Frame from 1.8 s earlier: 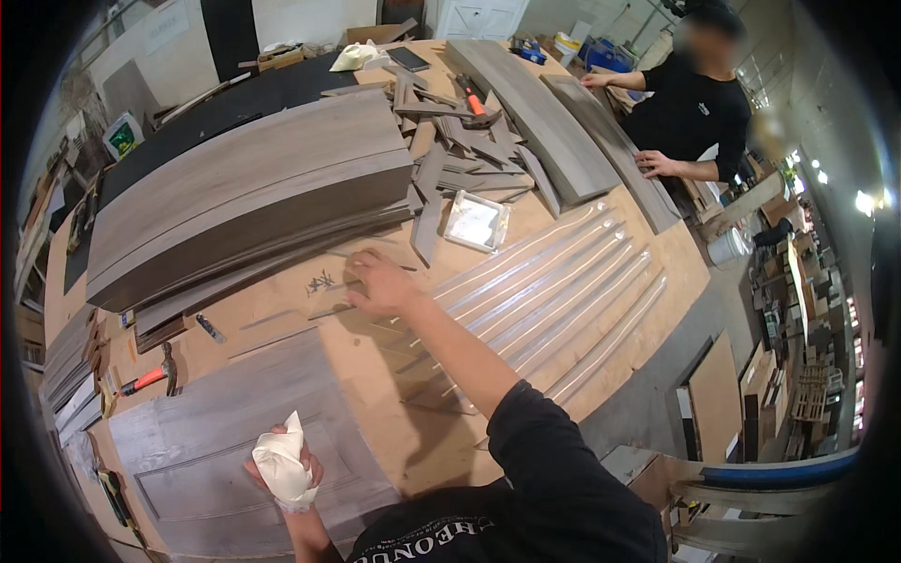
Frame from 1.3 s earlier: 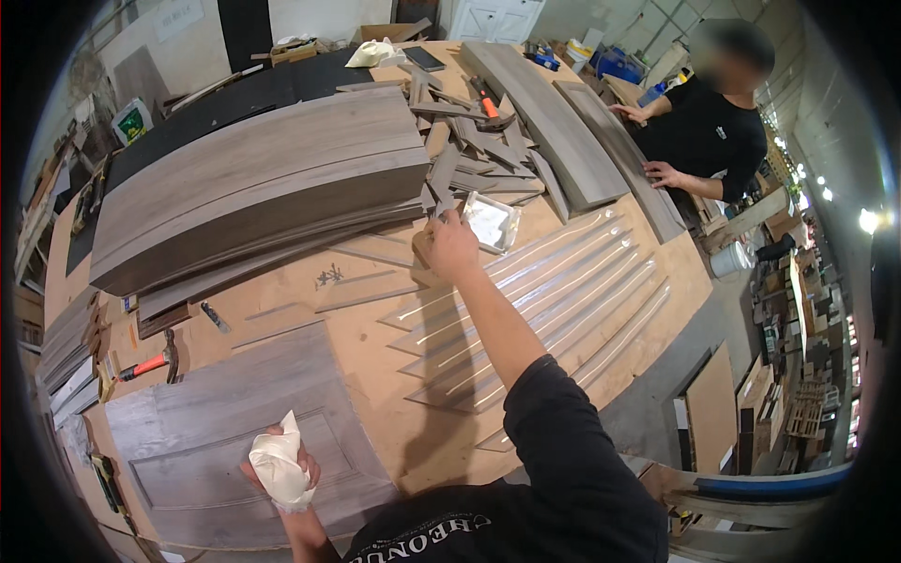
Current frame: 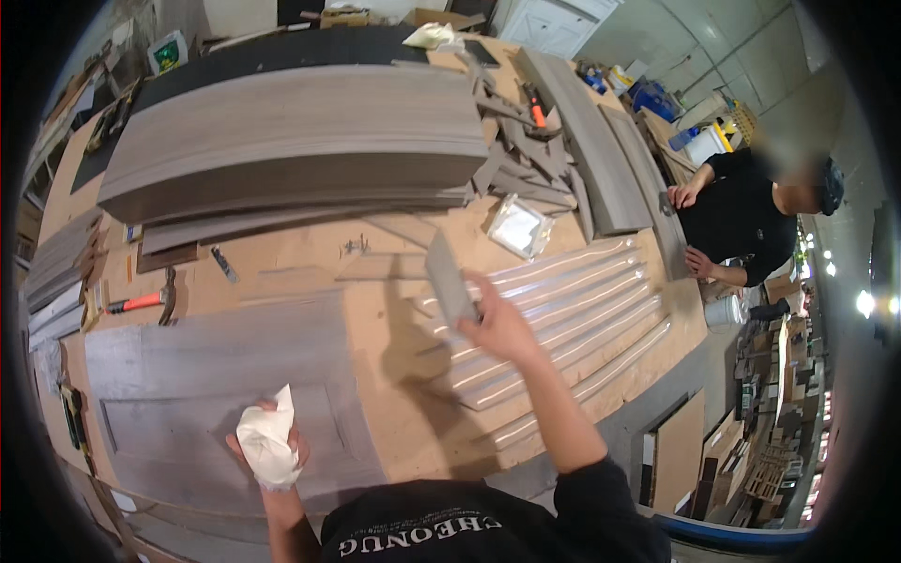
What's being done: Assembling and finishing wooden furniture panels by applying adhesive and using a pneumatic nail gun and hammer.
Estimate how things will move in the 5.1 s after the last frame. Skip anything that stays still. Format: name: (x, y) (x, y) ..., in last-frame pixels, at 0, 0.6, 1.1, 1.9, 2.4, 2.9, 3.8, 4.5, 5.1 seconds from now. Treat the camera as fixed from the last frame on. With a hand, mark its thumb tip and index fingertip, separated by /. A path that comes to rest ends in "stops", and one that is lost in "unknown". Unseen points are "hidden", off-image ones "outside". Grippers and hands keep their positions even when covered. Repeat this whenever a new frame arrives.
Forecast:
white glue bag: (269, 441) (279, 447) (283, 384) (340, 357) (331, 307) (371, 262) (320, 253) (274, 274) (218, 282)
short mitred grey trim piece: (449, 279) (371, 333) (368, 331) (375, 346) stops
left hand: (221, 434)/(266, 404) (225, 438)/(280, 411) (237, 352)/(281, 333) (352, 359)/(346, 336) (347, 305)/(337, 283) (383, 246)/(369, 228) (332, 243)/(320, 228) (286, 257)/(274, 247) (224, 262)/(212, 256)
right hand: (462, 327)/(470, 281) (387, 378)/(385, 338) (373, 379)/(373, 350) (386, 456)/(390, 452) stops

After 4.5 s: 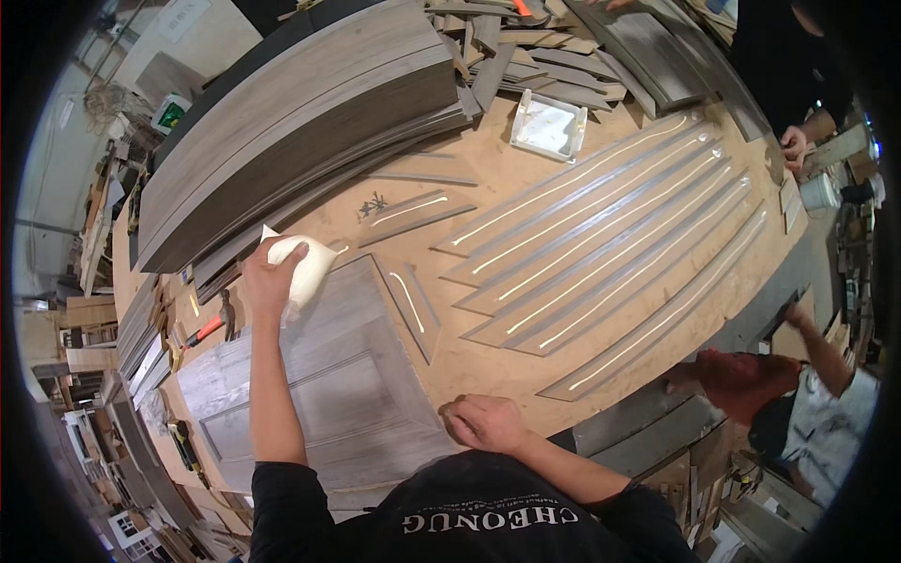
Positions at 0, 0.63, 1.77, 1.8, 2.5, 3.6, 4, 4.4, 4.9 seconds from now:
white glue bag: (300, 267) (256, 293) (302, 226) (300, 226) (356, 197) (297, 238) (471, 160) (556, 114) (490, 202)
short mitred grey trim piece: (424, 169) (424, 169) (398, 172) (394, 174) (365, 203) stops
left hand: (304, 248)/(294, 243) (257, 273)/(247, 271) (264, 210)/(298, 193) (263, 211)/(297, 194) (352, 183)/(343, 179) (291, 223)/(278, 219) (408, 155)/(441, 140) (511, 86)/(521, 92) (334, 443)/(339, 432)
right hand: (453, 419)/(452, 413) (457, 420)/(453, 413) (426, 173)/(427, 167) (421, 176)/(421, 168) (456, 174)/(457, 167) (464, 184)/(458, 169) (457, 160)/(461, 148) (563, 92)/(571, 94) (591, 210)/(602, 168)

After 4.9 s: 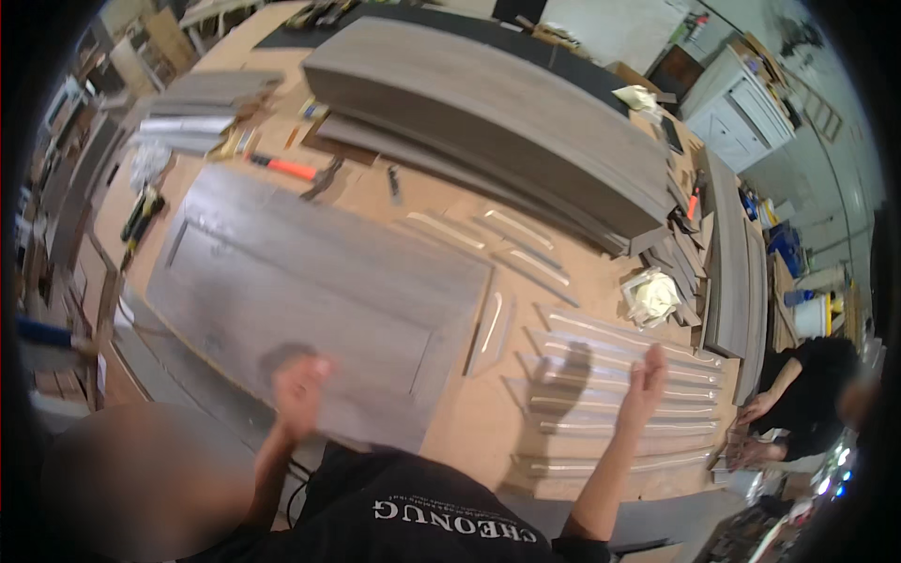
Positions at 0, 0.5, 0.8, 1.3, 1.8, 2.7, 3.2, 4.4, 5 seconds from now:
grey framed cabinet door panel: (296, 307) (282, 327) (295, 329) (270, 313) (260, 305) (235, 311) (221, 313) (129, 320) (172, 311)
left hand: (320, 366)/(328, 360) (288, 354)/(254, 336) (292, 348)/(257, 333) (174, 301)/(160, 294) (175, 285)/(177, 283) (162, 331)/(166, 322) (159, 349)/(162, 341) (166, 356)/(159, 346) (165, 357)/(164, 349)
right hand: (631, 364)/(654, 346) (435, 415)/(460, 377) (434, 409)/(457, 374) (464, 395)/(479, 371) (500, 339)/(503, 341) (514, 340)/(515, 338) (488, 307)/(501, 302) (177, 353)/(164, 329) (175, 356)/(160, 334)

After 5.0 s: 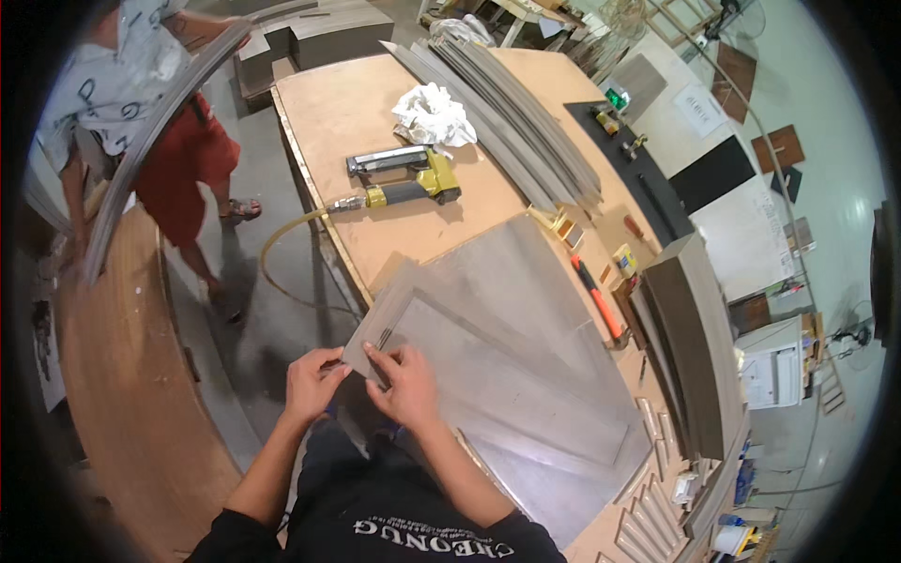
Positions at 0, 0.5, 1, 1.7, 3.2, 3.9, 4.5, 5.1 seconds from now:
grey framed cabinet door panel: (500, 387) (503, 381) (511, 378) (470, 365) (468, 357) (515, 383) (485, 389) (491, 424)
yellow pneumatic nail gun: (408, 177) (408, 177) (401, 182) (275, 321) (300, 329) (432, 178) (432, 206) (432, 206)
left hand: (345, 367)/(341, 352) (342, 356)/(335, 339) (410, 202)/(410, 175) (267, 345)/(279, 326) (288, 353)/(299, 337) (433, 219)/(441, 203) (310, 330)/(318, 328) (325, 449)/(333, 441)
right hand: (374, 382)/(369, 346) (372, 377)/(369, 340) (367, 383)/(362, 346) (381, 388)/(380, 345) (383, 388)/(382, 344) (440, 406)/(488, 404) (474, 427)/(509, 435) (513, 443)/(546, 439)

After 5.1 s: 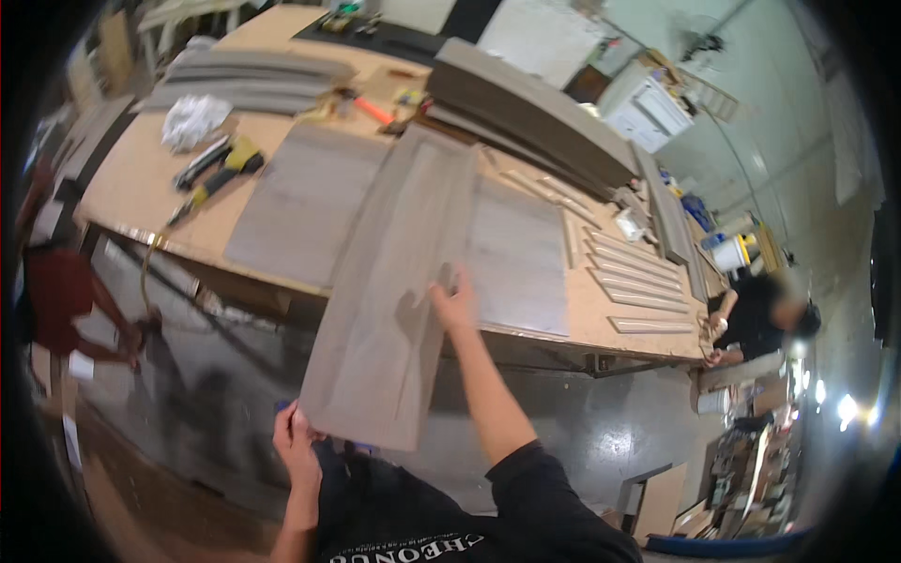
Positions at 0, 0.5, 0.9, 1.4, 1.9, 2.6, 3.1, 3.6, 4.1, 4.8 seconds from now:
grey framed cabinet door panel: (394, 281) (389, 303) (386, 298) (388, 307) (406, 283) (404, 282) (397, 301) (397, 304) (397, 290) (433, 335)
yellow pneumatic nail gun: (221, 166) (221, 166) (221, 166) (221, 166) (221, 166) (179, 283) (264, 427) (265, 424) (254, 407) (202, 177)
left hand: (299, 414)/(302, 404) (318, 436)/(309, 417) (343, 433)/(325, 418) (340, 426)/(325, 415) (247, 336)/(242, 324) (179, 323)/(180, 302) (254, 450)/(261, 420) (253, 447)/(268, 428) (244, 429)/(246, 397) (233, 194)/(234, 164)
right hand: (431, 286)/(459, 265) (359, 442)/(348, 401) (360, 436)/(345, 403) (360, 431)/(344, 401) (356, 433)/(344, 402) (354, 441)/(344, 409) (359, 443)/(348, 412) (358, 443)/(347, 412) (346, 448)/(349, 422) (394, 499)/(405, 494)

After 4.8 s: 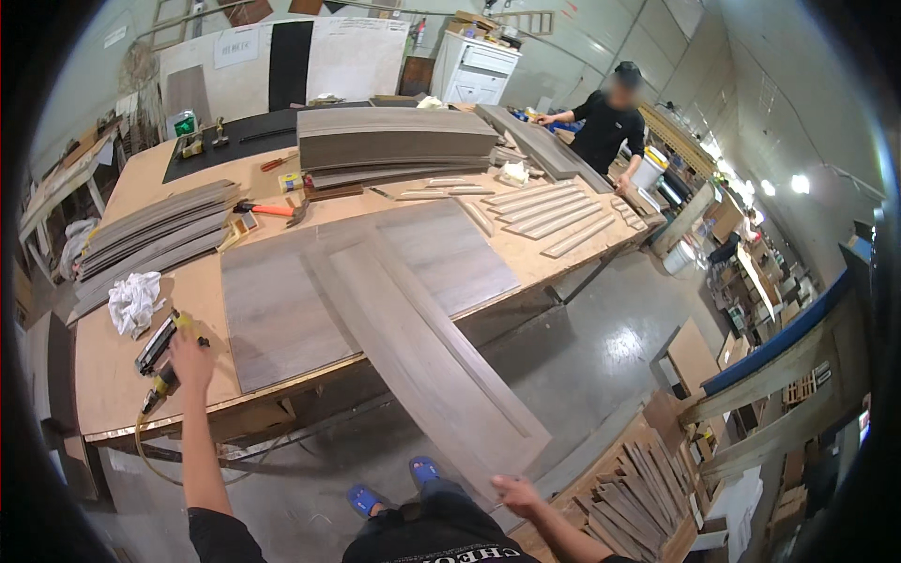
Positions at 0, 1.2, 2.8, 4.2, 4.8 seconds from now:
grey framed cabinet door panel: (422, 352) (363, 344) (292, 379) (288, 362) (290, 360)
yellow pneumatic nail gun: (172, 349) (171, 353) (171, 353) (171, 353) (190, 395)
left hand: (204, 347)/(188, 323) (278, 490)/(271, 487) (331, 458)/(310, 462) (286, 480)/(263, 473) (207, 399)/(189, 376)
right hand: (489, 485)/(493, 478) (463, 276)/(468, 256) (332, 438)/(300, 437) (335, 441)/(303, 440) (338, 450)/(308, 447)

